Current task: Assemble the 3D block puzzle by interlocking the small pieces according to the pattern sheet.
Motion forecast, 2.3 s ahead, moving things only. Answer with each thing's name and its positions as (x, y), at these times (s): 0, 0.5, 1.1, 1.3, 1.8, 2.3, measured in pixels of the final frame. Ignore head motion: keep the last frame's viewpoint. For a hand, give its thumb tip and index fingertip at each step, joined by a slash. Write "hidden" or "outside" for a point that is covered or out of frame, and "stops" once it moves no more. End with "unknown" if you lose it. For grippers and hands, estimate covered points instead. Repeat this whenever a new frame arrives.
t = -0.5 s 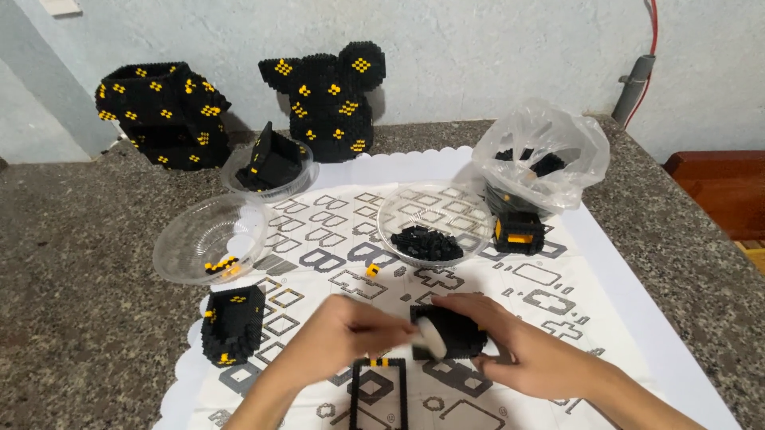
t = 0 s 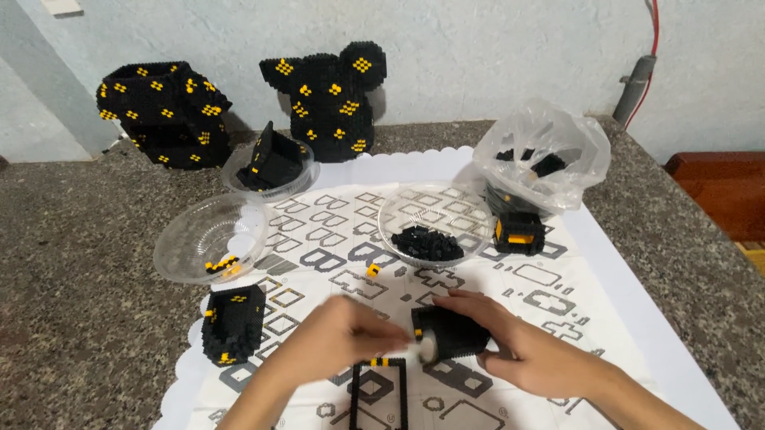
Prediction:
small white plastic hammer: (424, 348) (431, 336) (440, 344) (443, 364) (438, 348) (437, 339)
black hollow block assembly with yellow accents: (451, 331) (453, 332) (445, 319) (444, 320) (443, 323) (442, 348)
left hand: (407, 347)/(411, 346) (416, 335)/(421, 338) (419, 342)/(428, 345) (422, 363)/(427, 362) (418, 348)/(430, 345) (416, 341)/(426, 333)
right hand: (493, 362)/(440, 300) (496, 352)/(437, 308) (468, 359)/(444, 327) (469, 358)/(441, 316) (478, 348)/(446, 331) (487, 359)/(446, 333)

